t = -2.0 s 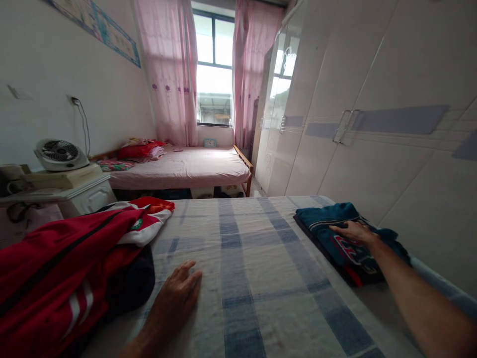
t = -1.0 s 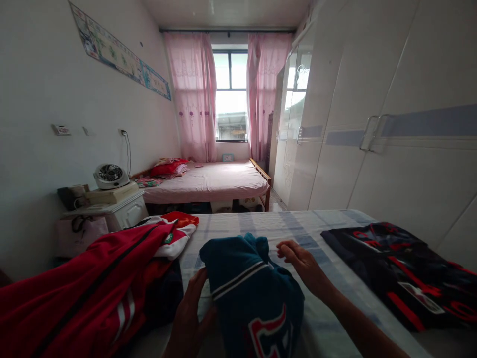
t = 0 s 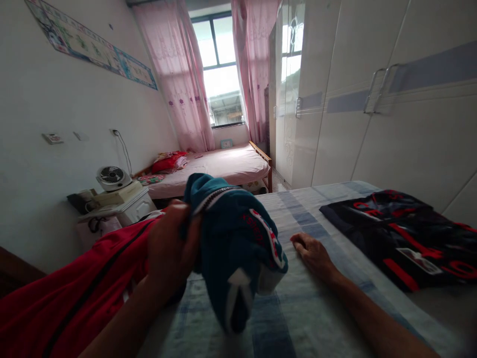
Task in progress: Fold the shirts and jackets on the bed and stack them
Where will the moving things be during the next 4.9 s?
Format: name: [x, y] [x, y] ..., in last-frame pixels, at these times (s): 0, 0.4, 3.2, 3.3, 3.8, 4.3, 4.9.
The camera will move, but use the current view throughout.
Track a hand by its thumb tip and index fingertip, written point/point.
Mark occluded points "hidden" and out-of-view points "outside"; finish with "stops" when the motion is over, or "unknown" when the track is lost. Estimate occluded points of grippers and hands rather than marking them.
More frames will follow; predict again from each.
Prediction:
teal varsity jacket with letter A: [235, 244] hidden [62, 289] stops
black and red printed jacket: [402, 237] [402, 237] hidden hidden hidden [368, 209] [208, 272]

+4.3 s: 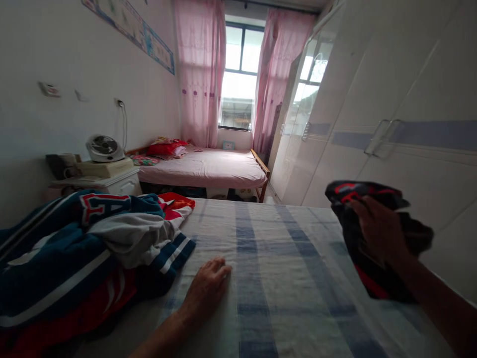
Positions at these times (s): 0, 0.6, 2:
black and red printed jacket: [380, 239] [253, 262] [256, 311]
left hand: [221, 278]/[232, 272] [202, 260]/[202, 244] [189, 270]/[183, 247]
right hand: [354, 201]/[358, 213] [309, 216]/[309, 220] [360, 291]/[358, 286]

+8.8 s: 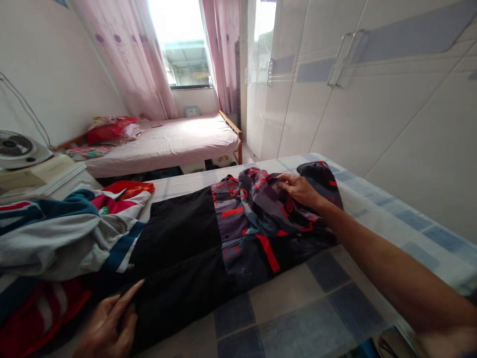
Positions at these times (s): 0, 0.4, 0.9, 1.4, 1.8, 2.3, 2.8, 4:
black and red printed jacket: [235, 239] [235, 240] [238, 238] [245, 234] [245, 231] [244, 240] [237, 244] [232, 244]
left hand: [132, 308]/[138, 280] [157, 306]/[168, 275] [178, 297]/[184, 270] [239, 183]/[246, 175] [256, 174]/[259, 171] [190, 245]/[193, 238] [179, 227]/[176, 225] [144, 284]/[152, 268]
right hand: [278, 188]/[272, 187] [295, 217]/[288, 205] [286, 223]/[281, 226] [285, 222]/[281, 226] [286, 222]/[281, 226] [285, 222]/[282, 226] [281, 217]/[277, 212] [299, 238]/[293, 240]

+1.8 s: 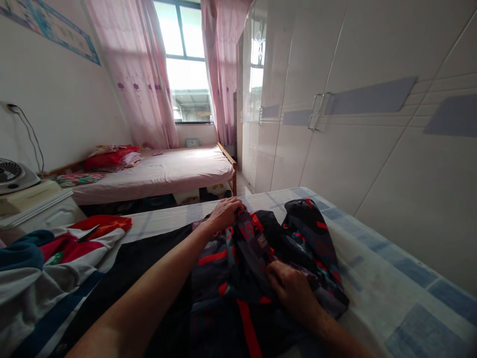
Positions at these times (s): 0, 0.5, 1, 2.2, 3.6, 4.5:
black and red printed jacket: [224, 283] [218, 298] [209, 306] [199, 310] [216, 287] [208, 315]
left hand: [241, 212]/[244, 208] [147, 309]/[155, 297] [137, 283]/[138, 277] outside/[83, 351] [149, 239]/[147, 235] [92, 346]/[120, 319]
right hand: [271, 273]/[266, 277] [270, 273]/[267, 278] [265, 268]/[260, 259] [283, 301]/[276, 302] [254, 219]/[254, 216] [274, 234]/[267, 231]

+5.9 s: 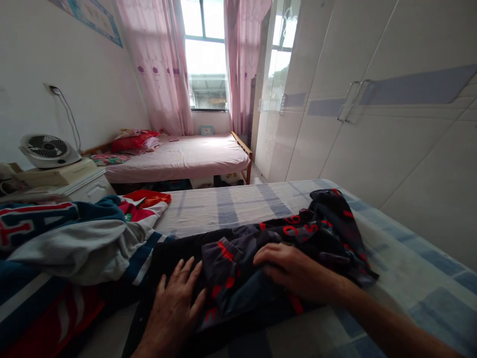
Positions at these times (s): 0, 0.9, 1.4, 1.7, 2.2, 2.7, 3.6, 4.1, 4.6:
black and red printed jacket: [257, 273] [262, 268] [261, 270] [263, 268] [264, 274] [264, 265] [258, 262] [268, 267] [252, 269]
left hand: [201, 283]/[201, 262] [175, 271]/[169, 255] [175, 279]/[165, 266] [157, 283]/[156, 266] [263, 231]/[261, 232] [247, 233]/[250, 224] [221, 274]/[223, 255] stops
right hand: [271, 267]/[256, 262] [299, 214]/[309, 225] [303, 220]/[300, 224] [301, 219]/[296, 220] [286, 262]/[281, 260] [292, 246]/[282, 231] [330, 198]/[340, 198] [413, 201]/[381, 189] [310, 260]/[299, 248]

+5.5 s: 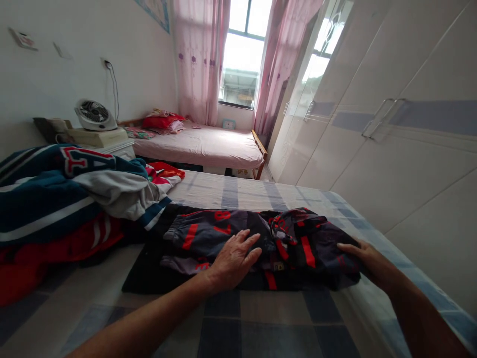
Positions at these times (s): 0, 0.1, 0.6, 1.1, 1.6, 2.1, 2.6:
black and red printed jacket: [257, 249] [257, 248] [186, 246] [200, 252] [224, 249] [232, 267] [231, 257]
right hand: [336, 244]/[330, 238] [334, 238]/[330, 230] [192, 202]/[183, 194] [219, 203]/[225, 198] [261, 221]/[259, 223] [275, 225]/[275, 224] [255, 205]/[253, 210]

